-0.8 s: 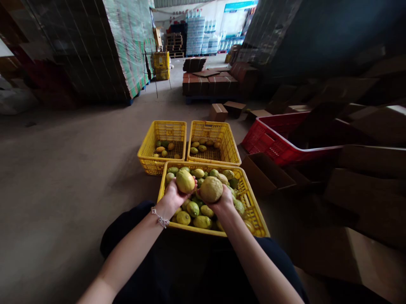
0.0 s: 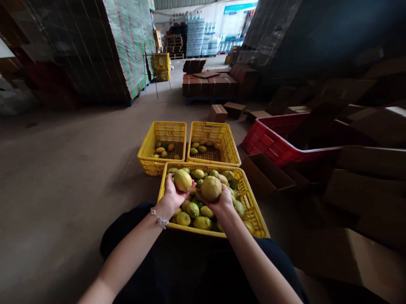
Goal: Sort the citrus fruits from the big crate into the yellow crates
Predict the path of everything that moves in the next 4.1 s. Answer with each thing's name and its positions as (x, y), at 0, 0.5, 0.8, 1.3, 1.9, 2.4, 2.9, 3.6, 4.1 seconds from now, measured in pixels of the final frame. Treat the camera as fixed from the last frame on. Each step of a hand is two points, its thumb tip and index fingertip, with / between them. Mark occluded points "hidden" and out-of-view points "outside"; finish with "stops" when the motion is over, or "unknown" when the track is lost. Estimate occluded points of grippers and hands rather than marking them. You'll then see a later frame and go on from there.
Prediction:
yellow lemon: (183, 181) (184, 182) (184, 182) (183, 182) (191, 189) (194, 194) (192, 190) (191, 180) (191, 178)
large yellow-green lemon: (211, 188) (211, 188) (209, 189) (210, 189) (215, 192) (213, 196) (212, 193) (209, 182) (208, 180)
left hand: (174, 173)/(183, 171) (177, 177)/(186, 174) (175, 174)/(185, 173) (177, 174)/(186, 171) (184, 176)/(197, 184) (187, 184)/(197, 189) (185, 175)/(191, 183) (186, 170)/(190, 172) (188, 169)/(190, 168)
right hand: (215, 183)/(213, 180) (214, 183)/(211, 180) (213, 183)/(210, 180) (213, 182)/(209, 180) (228, 183)/(210, 181) (226, 189)/(209, 183) (224, 183)/(209, 182) (210, 173)/(211, 173) (210, 174)/(205, 173)

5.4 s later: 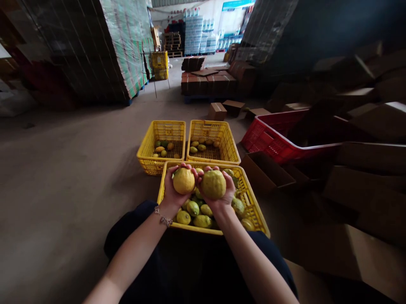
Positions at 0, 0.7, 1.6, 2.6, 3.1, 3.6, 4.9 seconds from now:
yellow lemon: (184, 181) (184, 181) (184, 179) (186, 172) (186, 172) (189, 167) (191, 169)
large yellow-green lemon: (213, 184) (214, 185) (211, 184) (205, 176) (204, 176) (206, 174) (210, 175)
left hand: (180, 166)/(181, 166) (182, 165)/(184, 165) (182, 166)/(184, 165) (175, 167)/(180, 163) (176, 166)/(182, 162) (188, 162)/(180, 156) (188, 165)/(185, 162)
right hand: (219, 171)/(216, 169) (219, 171)/(216, 170) (217, 172)/(214, 169) (212, 169)/(209, 170) (212, 169)/(210, 168) (211, 167)/(211, 167) (207, 179)/(210, 170)

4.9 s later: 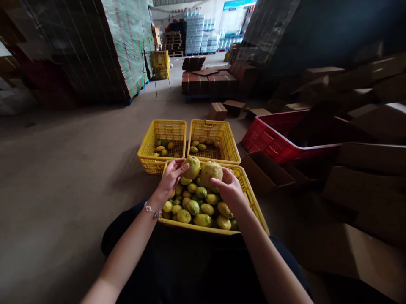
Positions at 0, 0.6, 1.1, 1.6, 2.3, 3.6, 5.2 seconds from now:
yellow lemon: (192, 167) (186, 170) (189, 171) (188, 171) (190, 174) (183, 174) (170, 142)
large yellow-green lemon: (211, 174) (206, 172) (210, 174) hidden hidden (211, 178) (230, 176)
left hand: (190, 164)/(186, 161) (184, 158)/(187, 164) (195, 165)/(193, 167) (188, 164)/(188, 165) (196, 167)/(191, 168) (179, 161)/(184, 152) (164, 149)/(168, 152)
right hand: (208, 178)/(211, 169) (214, 172)/(215, 170) (214, 170)/(207, 171) unknown

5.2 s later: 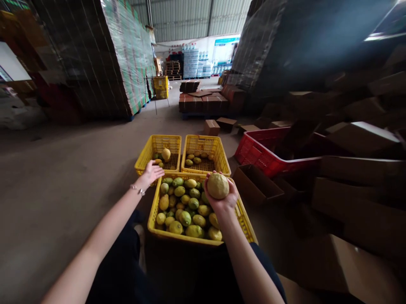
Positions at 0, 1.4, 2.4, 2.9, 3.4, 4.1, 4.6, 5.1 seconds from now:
yellow lemon: (166, 155) (157, 161) stops
large yellow-green lemon: (218, 186) (206, 166) stops
large pale green lemon: hidden (205, 184) (207, 166) (220, 192) (216, 190) (196, 191) stops
green lemon: (185, 218) (185, 218) (185, 218) (185, 218) (186, 217) (176, 182) (181, 188) (180, 185)
left hand: (158, 160)/(161, 163) (169, 213)/(165, 211) (170, 213)/(167, 209) (179, 224)/(178, 217) (189, 225)/(189, 215) (171, 165)/(177, 174) (176, 172)/(182, 179) (174, 172)/(183, 171)
right hand: (224, 179)/(222, 172) (206, 186)/(208, 180) (206, 164)/(208, 163) (224, 177)/(218, 179) (223, 178)/(217, 180) (199, 179)/(195, 178) (200, 182)/(193, 179) unknown

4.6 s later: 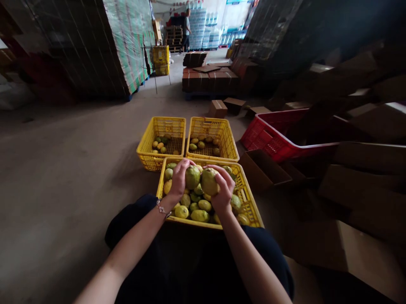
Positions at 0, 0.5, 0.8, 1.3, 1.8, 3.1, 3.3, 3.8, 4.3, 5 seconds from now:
large pale green lemon: (211, 181) (208, 177) (206, 176) (212, 177) (213, 177) (211, 178) (212, 179) (209, 179) (205, 178) (200, 175)
green lemon: (192, 177) (189, 173) (188, 171) (186, 172) (186, 173) (184, 173) (182, 173) (180, 172) (175, 170) (176, 170)
left hand: (187, 160)/(193, 167) (182, 159)/(193, 158) (181, 162)/(187, 156) (182, 161)/(191, 158) (183, 161)/(190, 157) (177, 165)/(185, 162) (175, 162)/(179, 162) (172, 163)/(175, 162) (167, 160)/(171, 161) (169, 158)/(174, 160)

